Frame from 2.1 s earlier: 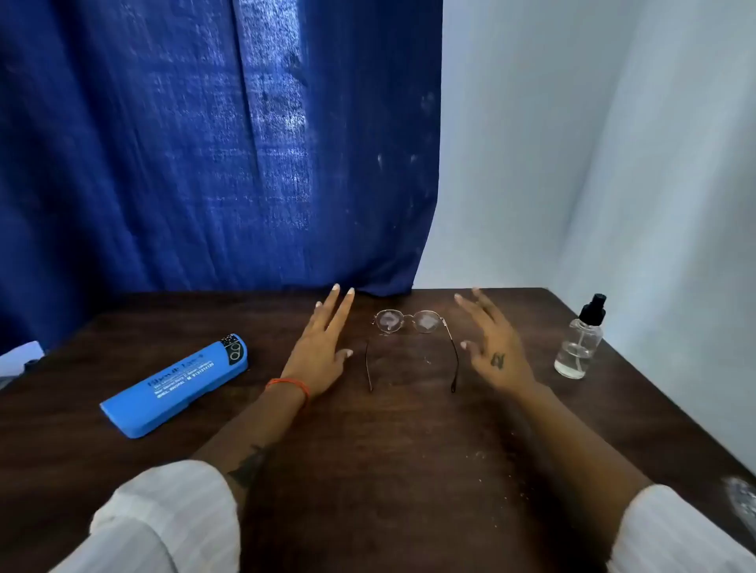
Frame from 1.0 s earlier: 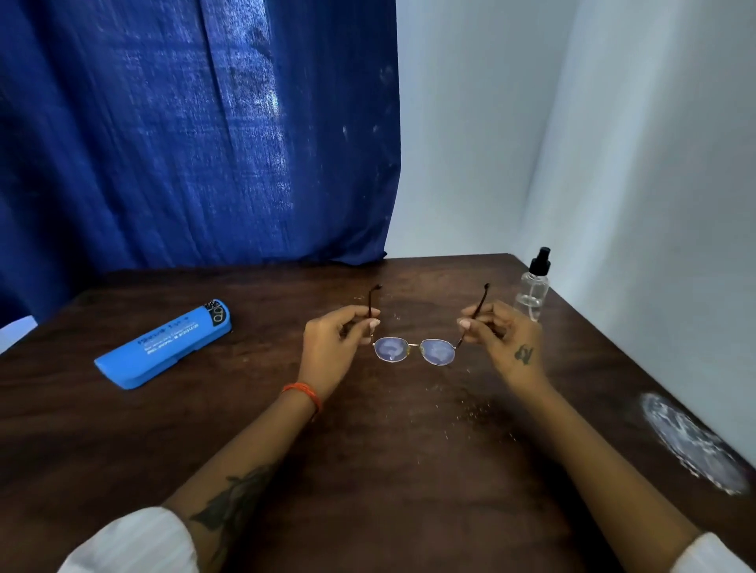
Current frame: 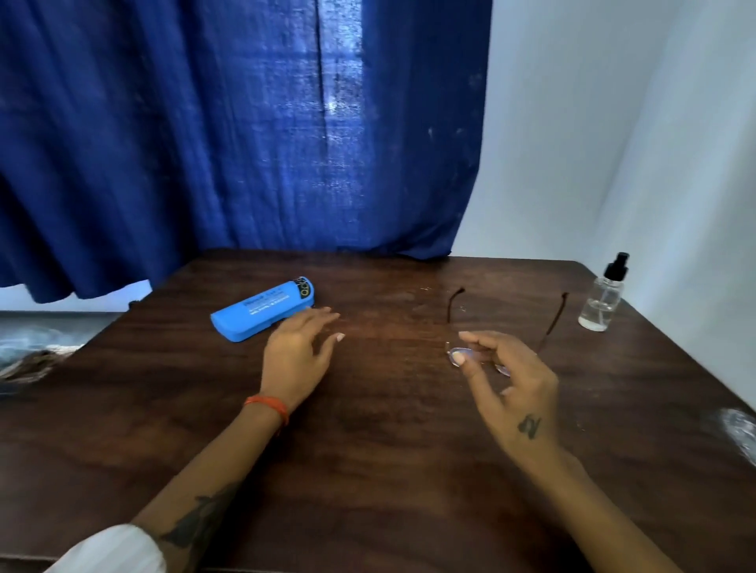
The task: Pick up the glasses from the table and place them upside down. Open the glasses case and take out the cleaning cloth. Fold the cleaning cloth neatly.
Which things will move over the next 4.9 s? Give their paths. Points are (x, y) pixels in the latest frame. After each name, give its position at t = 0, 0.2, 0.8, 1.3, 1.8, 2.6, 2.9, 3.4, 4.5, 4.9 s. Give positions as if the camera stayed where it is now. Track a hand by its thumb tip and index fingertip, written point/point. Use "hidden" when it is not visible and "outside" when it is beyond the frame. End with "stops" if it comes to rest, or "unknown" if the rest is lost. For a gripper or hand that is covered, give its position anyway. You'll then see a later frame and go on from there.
blue glasses case: (262, 308) (262, 308) (306, 321) (321, 333) (317, 333) stops
yellow cleaning cloth: hidden hidden hidden hidden (297, 333) (305, 334) (302, 333) (397, 357) (404, 400) (403, 413)
left hand: (338, 336)/(334, 314) (257, 333)/(220, 296) (287, 341)/(274, 308) (297, 355)/(290, 316) (296, 361)/(287, 309) (297, 363)/(274, 286) (296, 362)/(274, 289) (296, 356)/(277, 301) (356, 385)/(384, 390) (361, 395)/(375, 380)
right hand: (461, 352)/(462, 335) (377, 334)/(380, 321) (286, 337)/(284, 312) (318, 345)/(308, 316) (319, 322)/(307, 304) (325, 318)/(320, 310) (327, 321)/(324, 319) (392, 339)/(391, 333) (462, 417)/(427, 415) (428, 434)/(408, 433)

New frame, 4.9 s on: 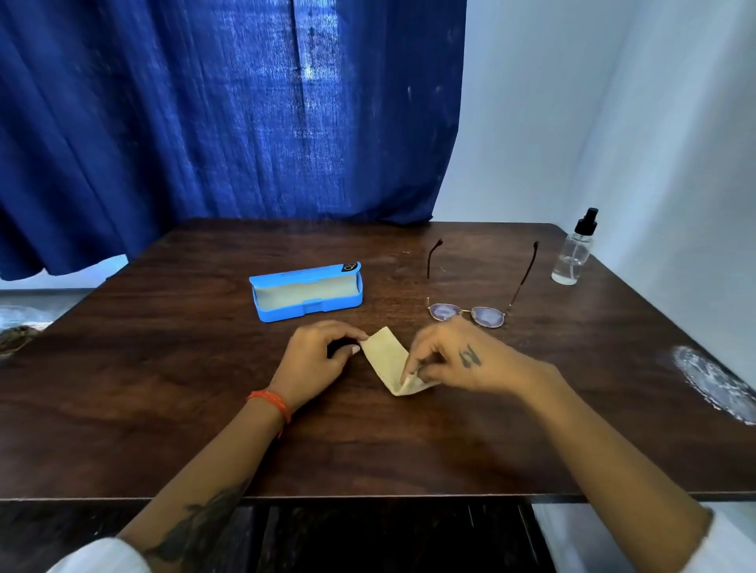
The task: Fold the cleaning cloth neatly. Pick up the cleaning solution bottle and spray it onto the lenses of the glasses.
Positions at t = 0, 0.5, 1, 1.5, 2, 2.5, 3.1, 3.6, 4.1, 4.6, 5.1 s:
metal-framed glasses: (467, 312) (467, 312) (467, 312) (467, 312) (467, 312) (467, 312) (467, 312) (469, 308) (471, 302) (434, 321) (437, 295)
yellow cleaning cloth: (395, 364) (392, 359) (393, 360) (393, 364) (404, 367) (407, 359) (414, 356) stops
clear spray bottle with black cap: (574, 249) (574, 249) (574, 249) (574, 249) (574, 249) (574, 249) (574, 249) (575, 246) (587, 252) (500, 314) (483, 315)
left hand: (354, 347)/(367, 334) (367, 358)/(374, 334) (386, 390)/(391, 372) (384, 376)/(384, 354) (396, 360)/(398, 359) (401, 331)/(393, 315) (432, 303)/(429, 266) (437, 300)/(442, 286) (440, 293)/(442, 283) (400, 303)/(399, 293) (404, 288)/(399, 279)
right hand: (418, 378)/(399, 378) (402, 344)/(395, 329) (411, 372)/(406, 372) (411, 360)/(401, 348) (412, 350)/(407, 356) (415, 346)/(411, 339) (582, 239)/(587, 219) (559, 238)/(599, 203) (574, 226)/(633, 196) (466, 298)/(499, 242) (457, 308)/(481, 246)

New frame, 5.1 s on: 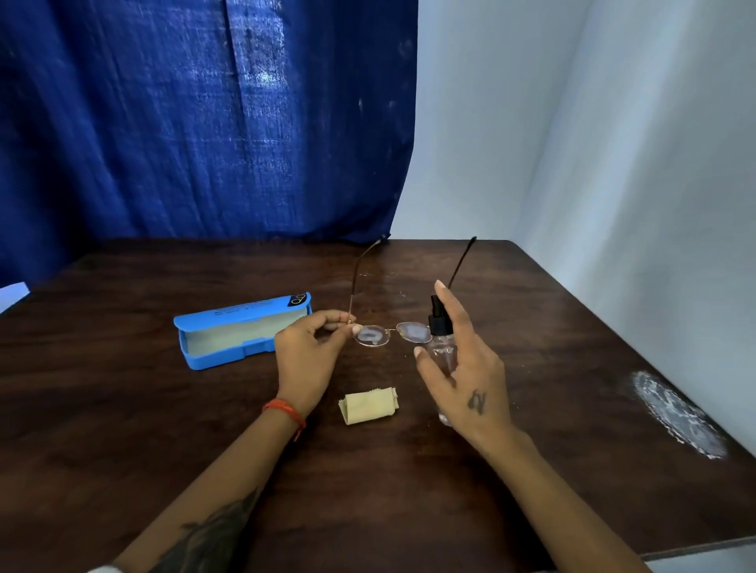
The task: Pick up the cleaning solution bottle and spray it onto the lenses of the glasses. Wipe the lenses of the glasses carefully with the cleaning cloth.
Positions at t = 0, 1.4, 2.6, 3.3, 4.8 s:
metal-framed glasses: (393, 331) (443, 304) (407, 314) (399, 319) (411, 326)
yellow cleaning cloth: (369, 405) (369, 405) (369, 405) (369, 405) (396, 330)
clear spray bottle with black cap: (444, 358) (472, 344) (513, 307) (505, 313) (505, 313)
left hand: (357, 324)/(351, 314) (403, 302)/(402, 289) (371, 313)/(365, 301) (364, 317)/(359, 307) (377, 319)/(379, 308)
right hand: (416, 349)/(439, 282) (450, 341)/(477, 284) (487, 298)/(535, 255) (398, 353)/(399, 326) (413, 347)/(397, 326)

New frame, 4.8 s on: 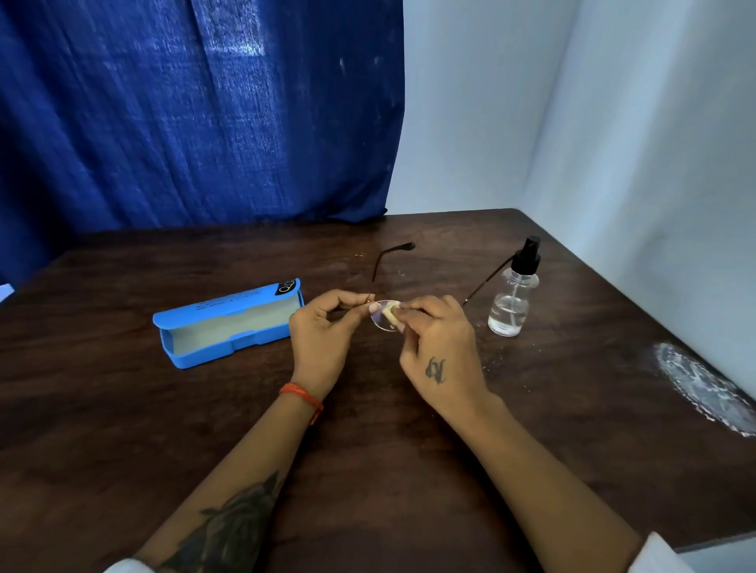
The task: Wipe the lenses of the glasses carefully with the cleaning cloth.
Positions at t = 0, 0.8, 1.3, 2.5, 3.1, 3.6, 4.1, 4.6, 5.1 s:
yellow cleaning cloth: (395, 315) (392, 309) (377, 319) (388, 306) (395, 313) (388, 320) (417, 297) (376, 302) (367, 315)
left hand: (374, 305)/(374, 293) (369, 301)/(371, 288) (367, 300)/(369, 291) (372, 305)/(376, 293) (369, 303)/(371, 290) (368, 306)/(372, 295) (359, 296)/(360, 291) (361, 300)/(362, 291) (355, 297)/(357, 289)
right hand: (414, 333)/(395, 311) (395, 329)/(398, 313) (392, 331)/(380, 314) (387, 324)/(390, 307) (389, 324)/(398, 311) (388, 324)/(376, 308) (425, 298)/(419, 279) (384, 323)/(380, 300) (378, 324)/(363, 307)

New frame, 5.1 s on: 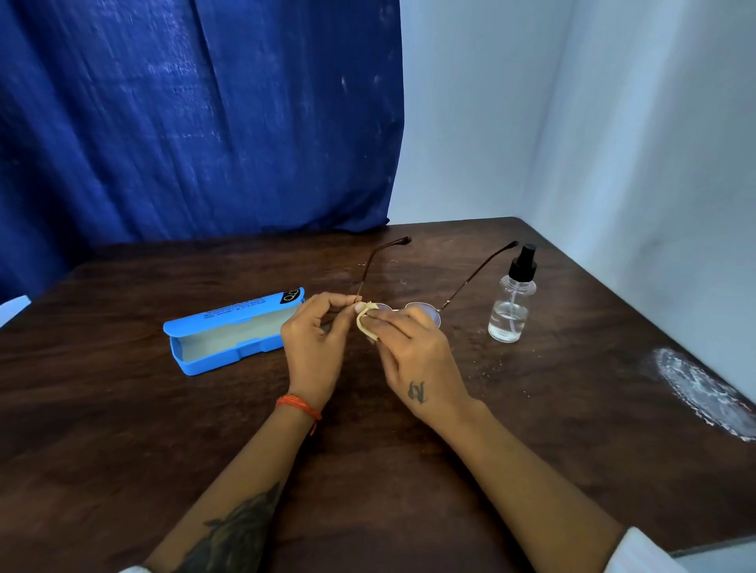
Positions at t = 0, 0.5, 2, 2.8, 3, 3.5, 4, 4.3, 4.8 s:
metal-framed glasses: (398, 311) (387, 301) (376, 312) (377, 314) (377, 315) (376, 316) stops
yellow cleaning cloth: (369, 321) (445, 288) (402, 308) (401, 323) (406, 325) (401, 326) (394, 322) (406, 318) (396, 332)
left hand: (356, 304)/(358, 296) (338, 294)/(340, 287) (387, 317)/(381, 305) (385, 318)/(379, 314) (381, 316)/(380, 320) (382, 315)/(380, 315) (379, 314)/(379, 310) (380, 314)/(379, 311) (372, 312)/(373, 307)
right hand: (380, 331)/(365, 314) (453, 293)/(458, 274) (414, 318)/(406, 299) (407, 331)/(392, 313) (418, 330)/(404, 322) (417, 327)/(401, 322) (402, 331)/(389, 310) (419, 330)/(403, 314) (407, 334)/(394, 327)

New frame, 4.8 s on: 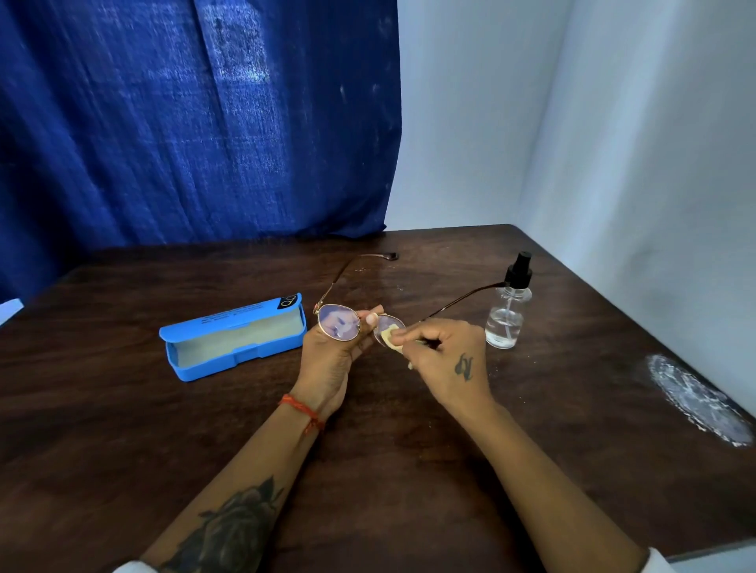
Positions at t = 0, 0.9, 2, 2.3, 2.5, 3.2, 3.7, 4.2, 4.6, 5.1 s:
metal-framed glasses: (367, 321) (366, 319) (358, 317) (356, 311) (358, 310) (374, 307) stops
yellow cleaning cloth: (393, 338) (394, 324) (397, 336) (401, 326) (405, 322) (422, 322) (391, 318) (403, 315) (404, 329) (386, 336)
left hand: (370, 318)/(371, 313) (369, 316)/(370, 307) (365, 310)/(367, 306) (360, 300)/(362, 308) (364, 299)/(366, 308) (374, 310)/(377, 313) stops
right hand: (405, 340)/(392, 333) (406, 337)/(392, 315) (414, 348)/(397, 346) (400, 331)/(392, 310) (404, 327)/(398, 307) (416, 320)/(412, 305) (400, 328)/(385, 312) (417, 329)/(403, 302) (421, 340)/(405, 335) (403, 348)/(385, 344)

